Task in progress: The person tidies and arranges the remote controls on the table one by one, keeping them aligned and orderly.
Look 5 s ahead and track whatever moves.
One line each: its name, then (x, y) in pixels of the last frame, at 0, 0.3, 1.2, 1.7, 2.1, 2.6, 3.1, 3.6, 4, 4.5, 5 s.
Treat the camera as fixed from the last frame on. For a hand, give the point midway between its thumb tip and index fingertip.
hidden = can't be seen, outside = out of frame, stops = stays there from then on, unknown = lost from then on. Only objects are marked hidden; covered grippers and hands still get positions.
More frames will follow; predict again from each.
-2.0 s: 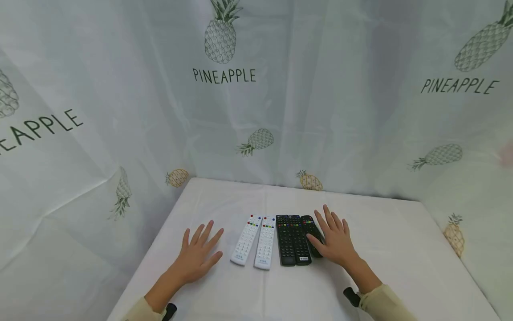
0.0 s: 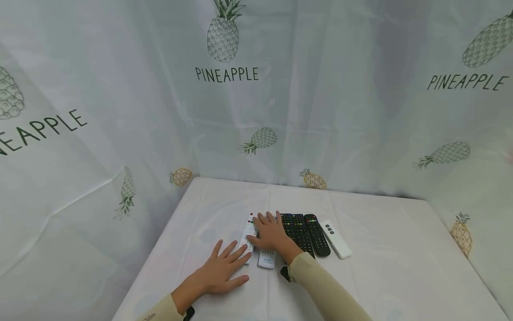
white remote with colored buttons: (248, 238) (246, 238) (236, 237) (230, 236) (227, 237) (224, 236) (222, 233) stops
left hand: (250, 270) (248, 270) (237, 271) (230, 271) (226, 272) (223, 271) (221, 268) stops
right hand: (250, 230) (247, 227) (238, 226) unknown

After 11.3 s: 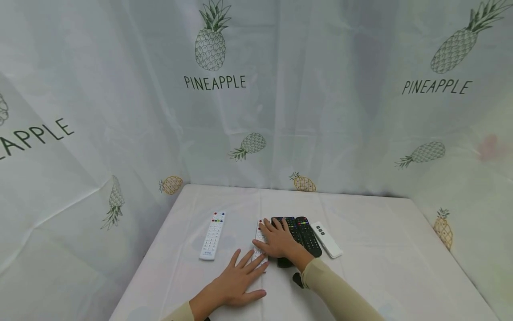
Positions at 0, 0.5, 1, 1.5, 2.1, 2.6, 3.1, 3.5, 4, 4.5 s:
white remote with colored buttons: (261, 245) (260, 245) (258, 245) (254, 245) (248, 244) (245, 243) (243, 242) (241, 240) stops

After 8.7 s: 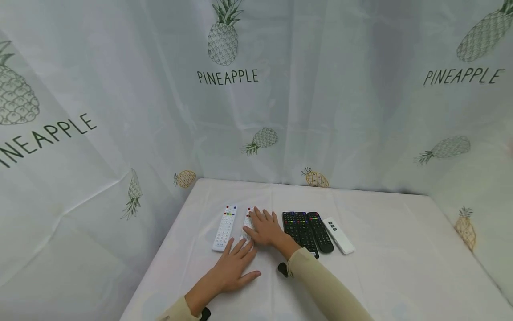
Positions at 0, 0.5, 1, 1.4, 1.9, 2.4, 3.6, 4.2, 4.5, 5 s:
left hand: (260, 265) (268, 272) (268, 270) (284, 278) (308, 276) (311, 277) (307, 272) unknown
right hand: (247, 223) (267, 223) (302, 227) unknown

